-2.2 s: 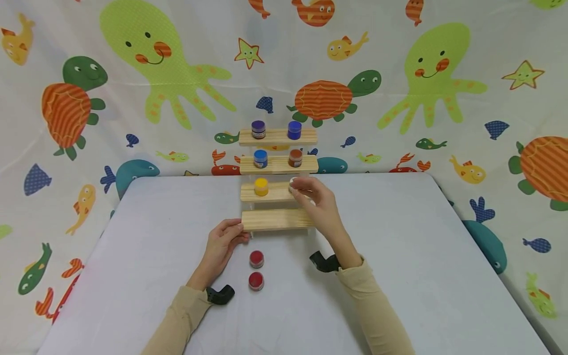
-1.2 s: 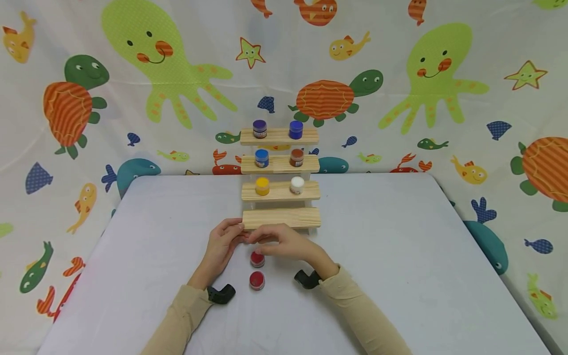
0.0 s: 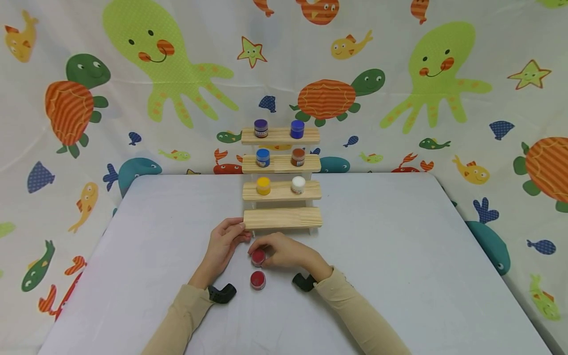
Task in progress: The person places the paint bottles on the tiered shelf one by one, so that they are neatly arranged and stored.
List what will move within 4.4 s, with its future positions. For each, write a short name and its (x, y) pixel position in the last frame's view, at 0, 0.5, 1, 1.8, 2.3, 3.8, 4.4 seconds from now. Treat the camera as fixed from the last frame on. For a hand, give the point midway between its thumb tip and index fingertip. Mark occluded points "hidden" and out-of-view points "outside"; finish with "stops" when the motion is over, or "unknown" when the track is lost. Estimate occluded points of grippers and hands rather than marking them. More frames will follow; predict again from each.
small red paint bottle: (258, 258) (258, 258) (259, 254) (259, 243) (261, 228) (265, 215) (264, 214)
right hand: (250, 261) (250, 262) (250, 258) (248, 246) (251, 230) (255, 213) (256, 213)

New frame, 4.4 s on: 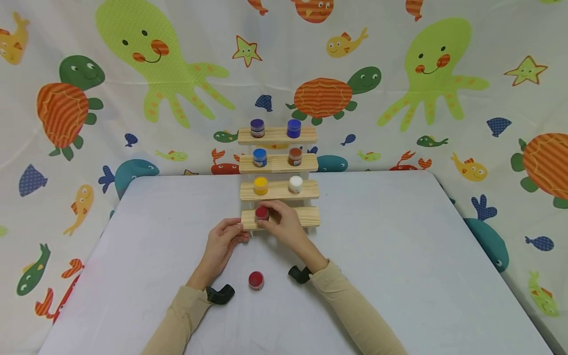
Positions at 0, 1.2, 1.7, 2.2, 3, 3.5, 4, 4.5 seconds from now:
small red paint bottle: (256, 280) (256, 280) (256, 280) (256, 280) (255, 280) (255, 279) (257, 272) (271, 249)
right hand: (253, 213) (257, 214) (257, 217) (245, 252) (247, 282) (249, 283) (251, 275) (262, 252)

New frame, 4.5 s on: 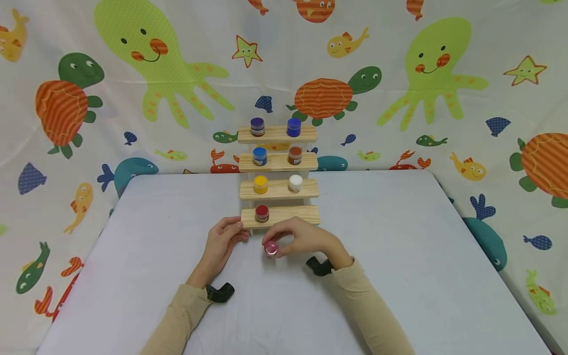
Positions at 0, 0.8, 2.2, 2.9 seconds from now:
small red paint bottle: (272, 248) (291, 214) (297, 212) (296, 212)
right hand: (262, 251) (285, 215) (290, 212) (298, 205)

